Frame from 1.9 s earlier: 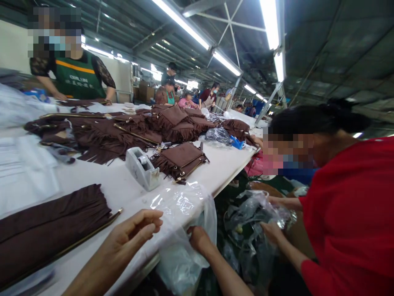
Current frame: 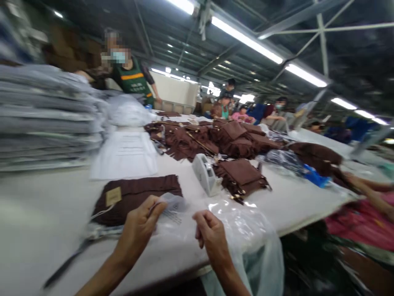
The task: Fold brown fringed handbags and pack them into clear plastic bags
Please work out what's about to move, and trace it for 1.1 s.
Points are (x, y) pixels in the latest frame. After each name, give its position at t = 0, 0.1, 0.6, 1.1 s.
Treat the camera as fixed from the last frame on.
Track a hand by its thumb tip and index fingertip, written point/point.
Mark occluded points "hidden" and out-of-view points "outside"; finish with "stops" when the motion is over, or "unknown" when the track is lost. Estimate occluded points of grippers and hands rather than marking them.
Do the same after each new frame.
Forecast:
small clear plastic pouch: (175, 215) (162, 217) (136, 202) (136, 199)
left hand: (164, 205)/(162, 213) (150, 208)/(147, 221) (112, 197)/(112, 201) (107, 193)/(112, 196)
right hand: (194, 213)/(193, 223) (183, 213)/(183, 224) (157, 188)/(161, 195) (159, 188)/(160, 193)

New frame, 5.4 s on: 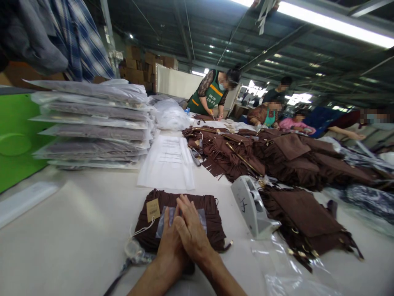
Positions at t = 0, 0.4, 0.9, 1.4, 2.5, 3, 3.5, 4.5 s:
brown fringed handbag with tag: (182, 220) (178, 219) (181, 221) (178, 209) (199, 208) (199, 208) (179, 215) (181, 218)
small clear plastic pouch: (182, 222) (180, 222) (182, 221) (175, 216) (195, 213) (195, 213) (188, 217) (184, 195)
large printed translucent plastic bag: (167, 162) (167, 162) (167, 162) (172, 162) (184, 170) hidden hidden (172, 158)
right hand: (175, 218)/(176, 199) (212, 202)/(202, 195) (178, 182)/(172, 176) (173, 190)/(167, 186) unknown

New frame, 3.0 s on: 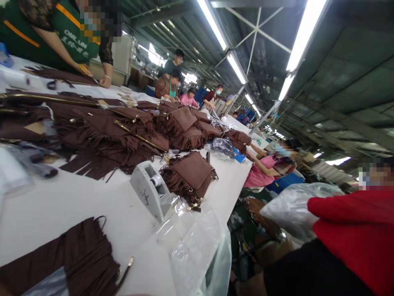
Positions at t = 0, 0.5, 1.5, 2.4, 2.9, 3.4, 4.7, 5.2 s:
brown fringed handbag with tag: (62, 265) outside outside outside outside outside outside outside
small clear plastic pouch: (48, 285) outside hidden hidden hidden hidden outside outside

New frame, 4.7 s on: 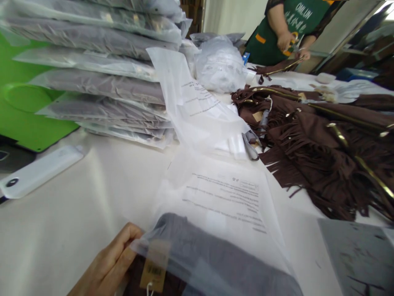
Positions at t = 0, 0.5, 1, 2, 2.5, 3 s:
brown fringed handbag with tag: (209, 265) (203, 264) (196, 263) (160, 263) (183, 242) outside
small clear plastic pouch: (212, 281) (211, 281) (210, 282) (181, 276) (206, 247) outside
large printed translucent plastic bag: (215, 222) (206, 232) (195, 244) (161, 259) (182, 241) outside

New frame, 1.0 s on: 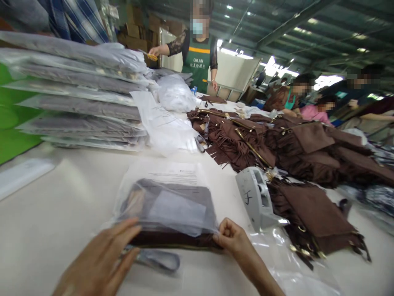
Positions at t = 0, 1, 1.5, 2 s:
brown fringed handbag with tag: (169, 214) (146, 210) (159, 204) (159, 218)
small clear plastic pouch: (177, 212) (160, 204) (174, 200) (163, 215)
large printed translucent plastic bag: (167, 201) (147, 204) (159, 203) (158, 223)
right hand: (212, 236)/(223, 237) (206, 234)/(213, 234) (211, 246)/(215, 252) outside

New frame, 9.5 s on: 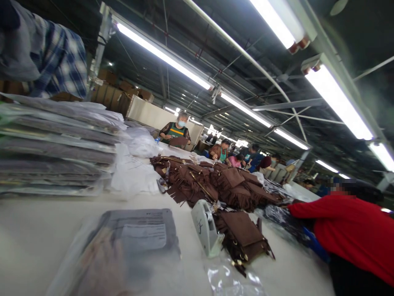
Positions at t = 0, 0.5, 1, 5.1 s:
small clear plastic pouch: hidden (142, 244) (144, 252) hidden
large printed translucent plastic bag: hidden (122, 281) outside hidden

